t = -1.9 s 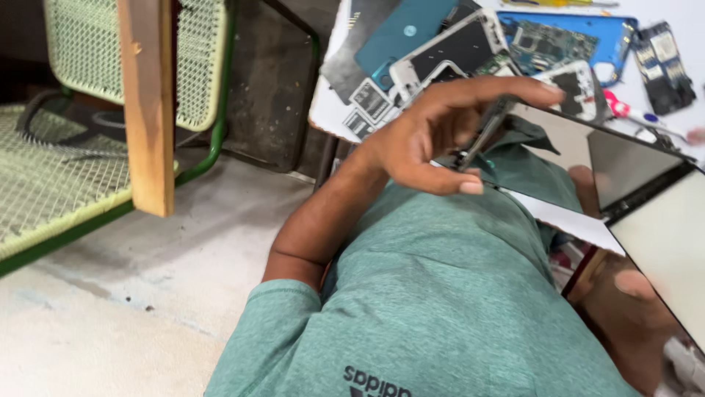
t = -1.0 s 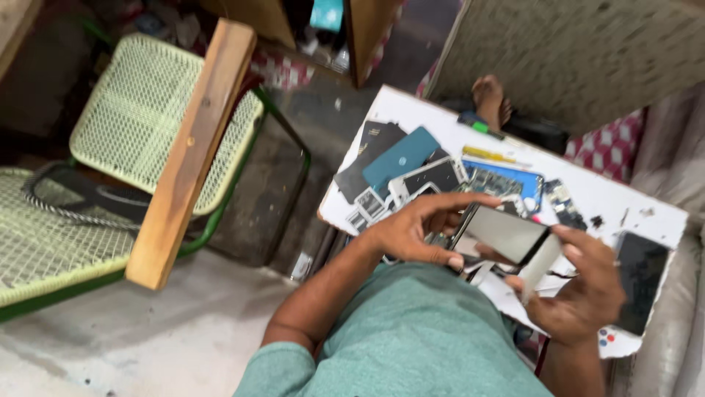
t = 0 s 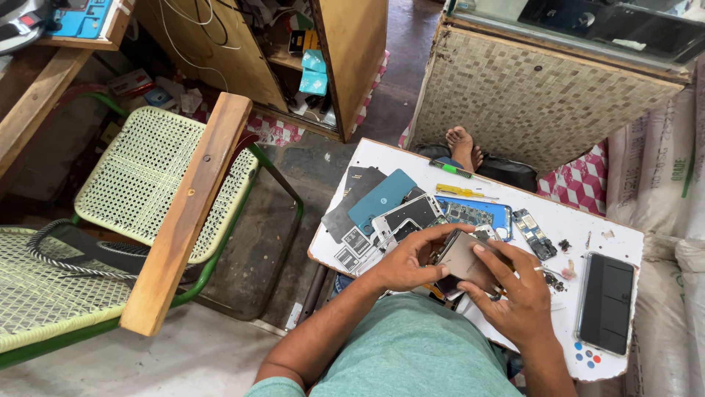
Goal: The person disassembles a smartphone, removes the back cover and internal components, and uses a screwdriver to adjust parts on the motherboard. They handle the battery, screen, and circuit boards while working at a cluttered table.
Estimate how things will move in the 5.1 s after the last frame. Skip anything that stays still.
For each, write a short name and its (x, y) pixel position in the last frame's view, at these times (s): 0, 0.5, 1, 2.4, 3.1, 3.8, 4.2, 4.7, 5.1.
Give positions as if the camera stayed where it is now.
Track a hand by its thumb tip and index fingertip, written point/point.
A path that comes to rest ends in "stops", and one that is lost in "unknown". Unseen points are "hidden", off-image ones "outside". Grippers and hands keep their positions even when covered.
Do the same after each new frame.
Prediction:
phone display panel with orange flex cable: (468, 260) (460, 262) (467, 264) (469, 265) (458, 268) (468, 269) (467, 273) (461, 278) (462, 278)
left hand: (453, 273)/(470, 228) (450, 253)/(461, 232) (456, 257)/(463, 246) (452, 256)/(453, 242) (447, 259)/(451, 249) (448, 257)/(456, 247) (451, 265)/(458, 259) (447, 262)/(448, 262) (448, 259)/(448, 262)
right hand: (459, 287)/(476, 248) (451, 287)/(467, 247) (456, 295)/(475, 249) outside (607, 386)/(602, 357) (484, 285)/(505, 256) (495, 280)/(499, 274) (489, 283)/(494, 278) (490, 284)/(492, 278)

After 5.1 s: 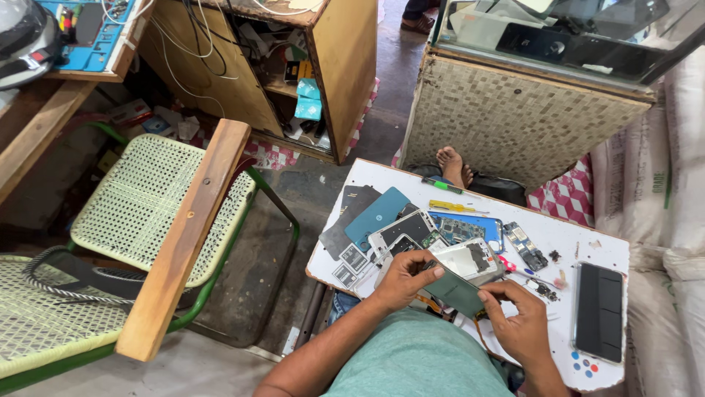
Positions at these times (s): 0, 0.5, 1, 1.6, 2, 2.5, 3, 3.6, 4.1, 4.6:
phone display panel with orange flex cable: (455, 290) (452, 289) (457, 293) (450, 292) (445, 290) (451, 280) (450, 280) (445, 273) (446, 269) (449, 276)
left hand: (441, 272)/(441, 274) (440, 271)/(440, 272) (441, 272)/(441, 272) (434, 266)/(431, 263) (435, 267)/(428, 264) (434, 260)/(434, 261) (434, 261)/(437, 259) (429, 251)/(432, 250) stops
right hand: (482, 295)/(483, 290) (478, 297)/(478, 286) (481, 303)/(484, 287) outside (550, 365)/(564, 358) (450, 302)/(463, 261) (450, 312)/(458, 260) (461, 355)/(473, 283) outside/(501, 366) (486, 304)/(500, 281)

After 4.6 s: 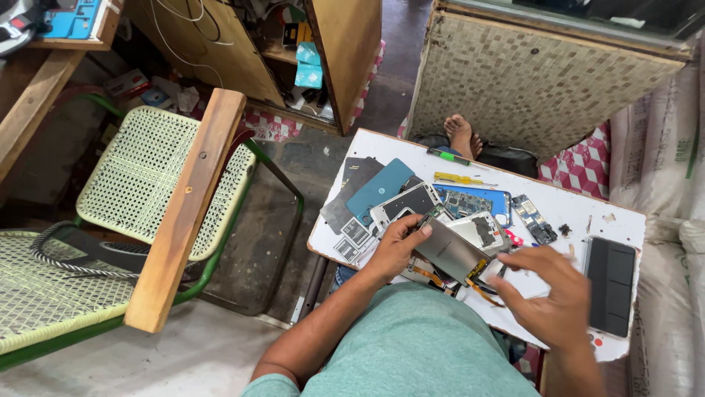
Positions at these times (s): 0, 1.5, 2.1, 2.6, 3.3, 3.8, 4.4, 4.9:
phone display panel with orange flex cable: (452, 251) (454, 255) (461, 274) (504, 248) (547, 264) (495, 236) (514, 237) (611, 266)
white phone chassis with screen: (480, 232) (480, 232) (480, 232) (480, 232) (480, 232) (480, 232) (480, 232) (498, 231)
left hand: (428, 227)/(435, 228) (432, 233)/(441, 234) (451, 265)/(461, 256) (392, 215)/(397, 199) (371, 222)/(362, 195) (402, 228)/(394, 198) (462, 260)/(461, 219) (467, 263)/(474, 225)
right hand: (489, 283)/(504, 259) (472, 277)/(487, 256) (481, 286)/(474, 278) (514, 269)/(509, 251) (543, 275)/(527, 249) (504, 255)/(510, 244) (516, 266)/(551, 233) (610, 285)/(615, 264)

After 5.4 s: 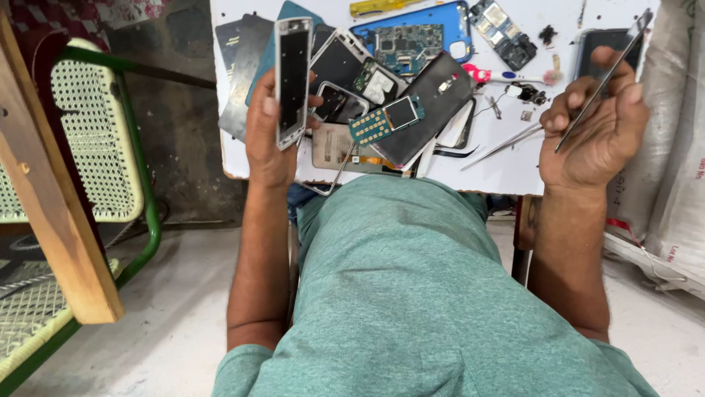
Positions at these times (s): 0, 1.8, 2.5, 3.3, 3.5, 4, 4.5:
phone display panel with orange flex cable: (604, 79) (541, 84) (576, 128) (532, 98) (494, 94) (496, 105) (622, 94)
white phone chassis with screen: (292, 79) (410, 71) (419, 60) (370, 23) (363, 30) (367, 37) (385, 110)
dark and magenta phone back cover: (427, 108) hidden (442, 23) (408, 22) (405, 25) (408, 41) (413, 71)
white plastic phone midframe: (458, 124) (458, 124) (458, 124) (419, 96) (427, 94) (442, 99) (554, 82)
left hand: (284, 104)/(289, 62) (405, 99)/(422, 32) (407, 95)/(413, 27) (384, 75)/(432, 62) (390, 86)/(428, 65) (407, 90)/(426, 61) (357, 144)/(378, 82)
right hand: (628, 92)/(598, 67) (522, 114)/(540, 66) (609, 150)/(535, 92) (536, 118)/(501, 66) (458, 124)/(478, 73) (462, 134)/(483, 78) (553, 128)/(587, 61)

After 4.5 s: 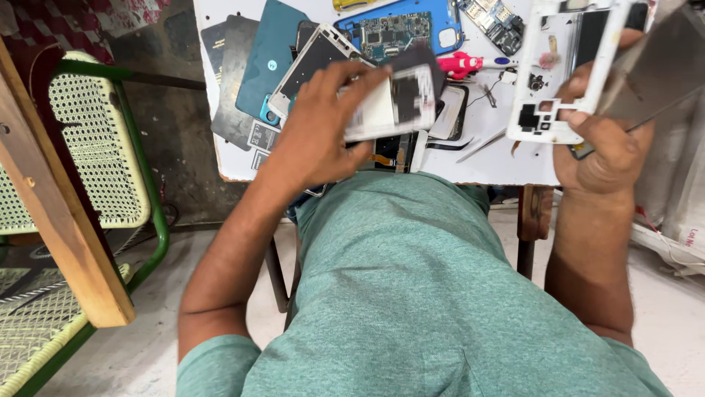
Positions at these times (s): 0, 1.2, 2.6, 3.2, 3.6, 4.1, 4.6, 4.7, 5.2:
phone display panel with orange flex cable: (652, 75) (462, 160) (468, 157) stops
white phone chassis with screen: (386, 105) (335, 164) stops
dark and magenta phone back cover: (416, 62) (402, 111) (402, 111) (402, 111) (402, 111) (402, 111) (402, 111) (402, 111) hidden
white plastic phone midframe: (571, 66) (316, 99) (349, 102) (357, 105) (358, 109) (360, 113) (379, 125) (384, 128) (397, 129)
metal tweezers: (483, 146) (483, 146) hidden hidden hidden (491, 130) (482, 93) (445, 134) (357, 113)
left hand: (362, 140)/(380, 75) (283, 87)/(352, 55) (303, 85)/(388, 61) (314, 90)/(390, 66) (319, 93)/(393, 68) (316, 92)/(380, 59) (353, 106)/(401, 81) (363, 107)/(405, 87) (379, 106)/(406, 96)
right hand: (572, 116)/(611, 40) (470, 170)/(492, 173) (507, 109)/(503, 95) (498, 111)/(501, 93) (500, 121)/(505, 114) (530, 120)/(523, 93) (516, 117)/(512, 105) (490, 112)/(488, 101) (408, 105)/(409, 90)

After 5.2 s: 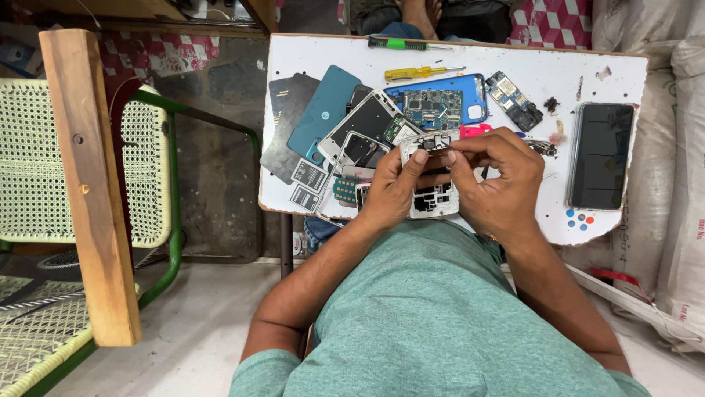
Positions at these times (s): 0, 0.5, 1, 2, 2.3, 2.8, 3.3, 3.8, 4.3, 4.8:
white plastic phone midframe: (432, 173) (433, 175) (435, 170) (431, 183) (431, 186) (431, 190) (433, 196) (434, 194) (437, 190) (430, 172)
metal tweezers: (460, 148) (456, 151) (452, 154) (459, 146) (458, 151) (457, 159) (459, 164) (467, 175) (467, 172) (463, 154)
left hand: (420, 152)/(441, 147) (423, 156)/(442, 151) (435, 162)/(444, 138) (439, 158)/(444, 150) (439, 160)/(445, 157) (438, 163)/(448, 161) (436, 166)/(452, 160) (441, 179)/(452, 174) (443, 176)/(458, 162) (417, 149)/(429, 144)
right hand: (452, 153)/(455, 142) (450, 155)/(452, 145) (451, 159)/(453, 150) (454, 152)/(453, 147) (454, 157)/(454, 150) (463, 164)/(457, 158) (468, 174)/(454, 167) (463, 179)/(466, 170) (462, 175)/(467, 168) (462, 158)/(469, 154)

